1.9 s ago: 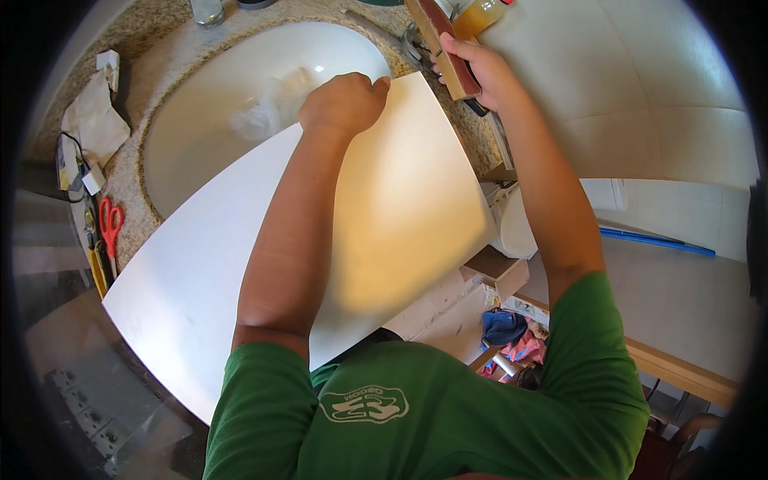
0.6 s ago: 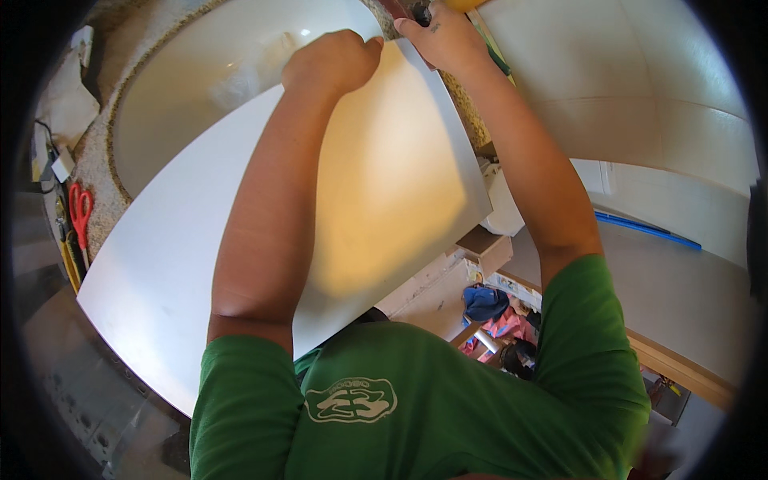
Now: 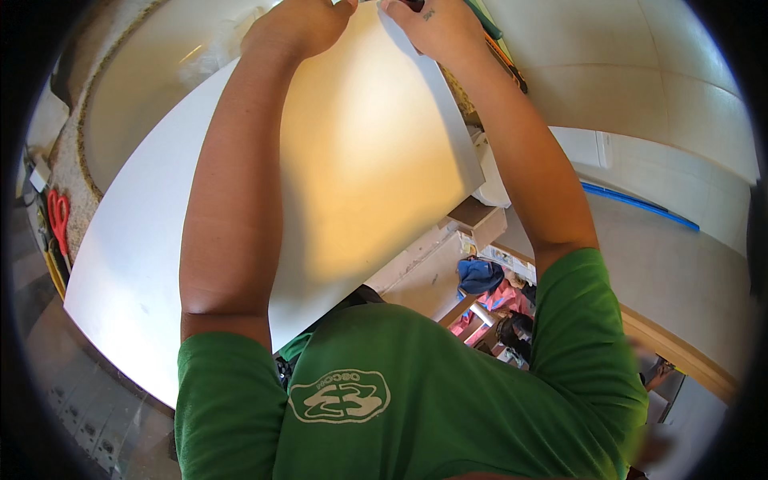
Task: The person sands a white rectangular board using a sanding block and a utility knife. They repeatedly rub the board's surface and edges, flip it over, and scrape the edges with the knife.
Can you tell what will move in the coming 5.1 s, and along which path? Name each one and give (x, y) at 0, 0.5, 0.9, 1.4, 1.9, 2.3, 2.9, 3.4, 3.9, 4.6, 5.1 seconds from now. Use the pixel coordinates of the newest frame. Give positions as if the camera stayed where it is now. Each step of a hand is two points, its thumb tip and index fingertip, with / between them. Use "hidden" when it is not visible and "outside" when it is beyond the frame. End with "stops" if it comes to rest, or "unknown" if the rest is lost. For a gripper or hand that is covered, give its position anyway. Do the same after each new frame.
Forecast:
reddish-brown wooden hand plane: (406, 6) (423, 43) (458, 110) (531, 216) (431, 40) (398, 1) (408, 30) (443, 80) (511, 206) (482, 120) (490, 100)
left hand: (351, 3)/(316, 20) (352, 2)/(317, 19) (347, 6)/(316, 20) (342, 2)/(312, 21) (342, 6)/(316, 15) (345, 5)/(318, 21) (344, 2)/(312, 19) (334, 10)/(311, 16) (337, 1)/(301, 18) stops
right hand: (390, 2)/outside (418, 64)/(450, 49) (457, 142)/(481, 119) (530, 225)/(522, 216) (426, 43)/(443, 34) outside outside (437, 104)/(469, 81) (499, 219)/(516, 195) (476, 120)/(482, 109) (482, 101)/(490, 88)

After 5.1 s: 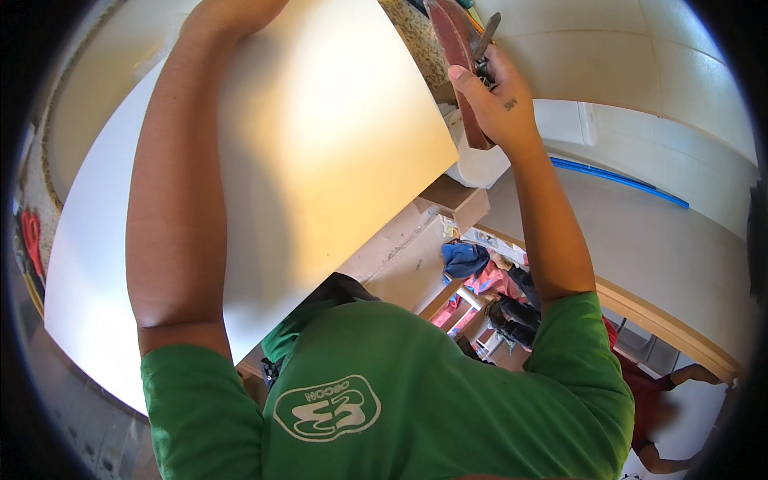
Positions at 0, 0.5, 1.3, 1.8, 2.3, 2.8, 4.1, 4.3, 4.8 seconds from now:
reddish-brown wooden hand plane: (462, 72) (423, 76) (447, 130) (464, 176) (425, 161) (396, 75) outside outside outside
right hand: (453, 72)/(462, 60) (413, 91)/(434, 62) (443, 153)/(466, 121) (465, 207)/(478, 158) (444, 194)/(440, 113) (405, 90)/(388, 36) outside outside outside

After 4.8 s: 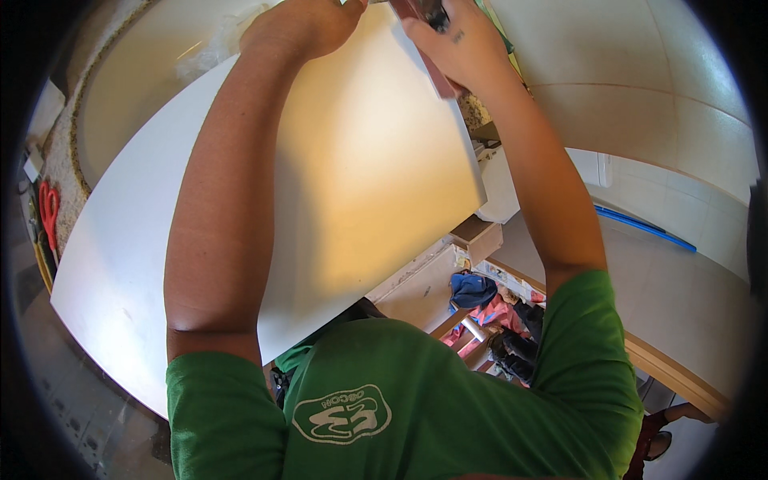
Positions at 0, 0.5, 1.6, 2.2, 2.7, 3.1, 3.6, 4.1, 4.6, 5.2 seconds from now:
white rectangular board: (278, 192) (274, 185) (256, 170) (224, 166) (224, 166) (224, 166) (224, 166) (224, 166) (232, 162) (235, 165)
reddish-brown wooden hand plane: (426, 30) (506, 208) (555, 215) (573, 271) (566, 268) (563, 271) (534, 247) (516, 269) (432, 245) (406, 231)
left hand: outside/(322, 16) (364, 8)/(323, 15) (359, 12)/(323, 16) (398, 150)/(393, 99) (542, 321)/(532, 289) (532, 326)/(517, 303) (499, 311)/(474, 290) (473, 320)/(459, 257) (181, 102)/(148, 100) (168, 120)/(141, 135)
right hand: (413, 24)/(441, 1) (502, 211)/(507, 193) (586, 211)/(544, 185) (592, 274)/(574, 250) (558, 300)/(571, 262) (563, 305)/(556, 291) (541, 267)/(544, 247) (517, 271)/(488, 243) (438, 269)/(412, 237) (405, 253)/(382, 235)

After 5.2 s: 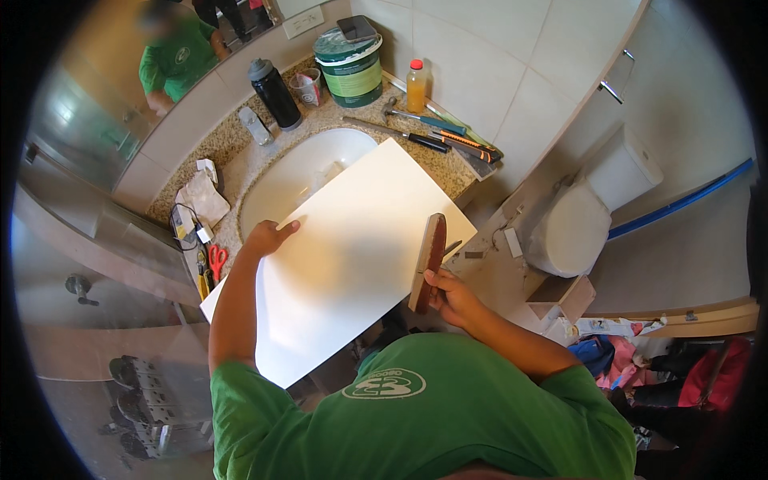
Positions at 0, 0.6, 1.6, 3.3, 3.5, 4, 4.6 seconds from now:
white rectangular board: (338, 254) (375, 200) (519, 198) (330, 269) (324, 268) (319, 264) (322, 259)
reddish-brown wooden hand plane: (428, 262) (539, 212) hidden (573, 253) (571, 258) (557, 261) (536, 277)
left hand: (296, 225)/(280, 236) (239, 173)/(222, 184) (475, 362)/(479, 310) (327, 314)/(325, 300) (321, 311)/(320, 298) (323, 302)/(322, 294) (321, 307)/(327, 298)
right hand: (427, 273)/(418, 270) (557, 232)/(516, 206) unknown

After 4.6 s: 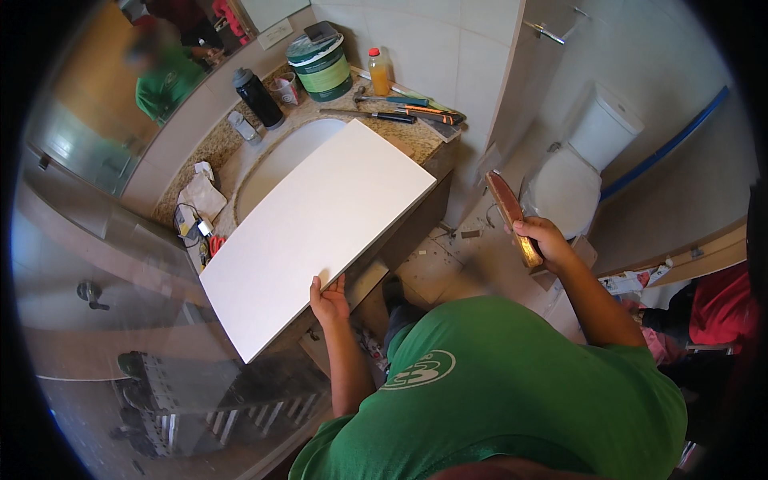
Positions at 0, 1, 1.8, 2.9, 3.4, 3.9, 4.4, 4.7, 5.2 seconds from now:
white rectangular board: (307, 228) (320, 227) (333, 212) (333, 212) (333, 212) (330, 228) (327, 228) (330, 229) (333, 231)
reddish-brown wooden hand plane: (514, 218) (508, 235) (510, 290) hidden (518, 279) (395, 125) (363, 111) (360, 108) (369, 116)
left hand: (312, 277)/(319, 270) (332, 279)/(333, 273) (402, 265)/(415, 268) (594, 400)/(674, 292) (393, 165)/(390, 158) (326, 156)/(321, 165) stops
right hand: (517, 224)/(508, 230) (511, 240)/(504, 247) (504, 292)/(507, 298) (514, 328)/(519, 333) (516, 285)/(515, 291) (391, 134)/(409, 134) (363, 122)/(383, 119) (357, 119)/(376, 111) (364, 120)/(377, 108)

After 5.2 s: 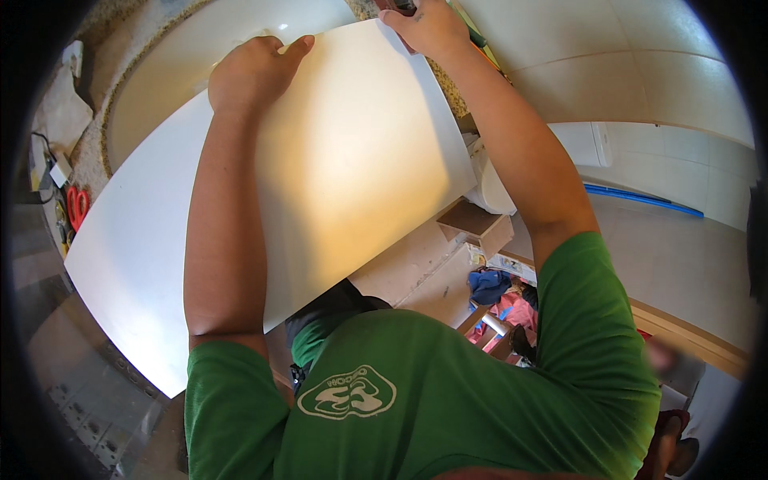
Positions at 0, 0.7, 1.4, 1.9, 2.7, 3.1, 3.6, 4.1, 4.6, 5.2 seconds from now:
reddish-brown wooden hand plane: (396, 12) (424, 56) (525, 224) (467, 51) (401, 12) (421, 37) (491, 198) (498, 118) (400, 4) (407, 21)
right hand: (388, 14)/(412, 7) (417, 83)/(452, 65) (519, 233)/(515, 222) (470, 36)/(458, 43) (385, 1)/outside (405, 46)/(438, 34) (482, 206)/(500, 193) (505, 102)/(484, 101) (384, 8)/(416, 6) (383, 1)/outside

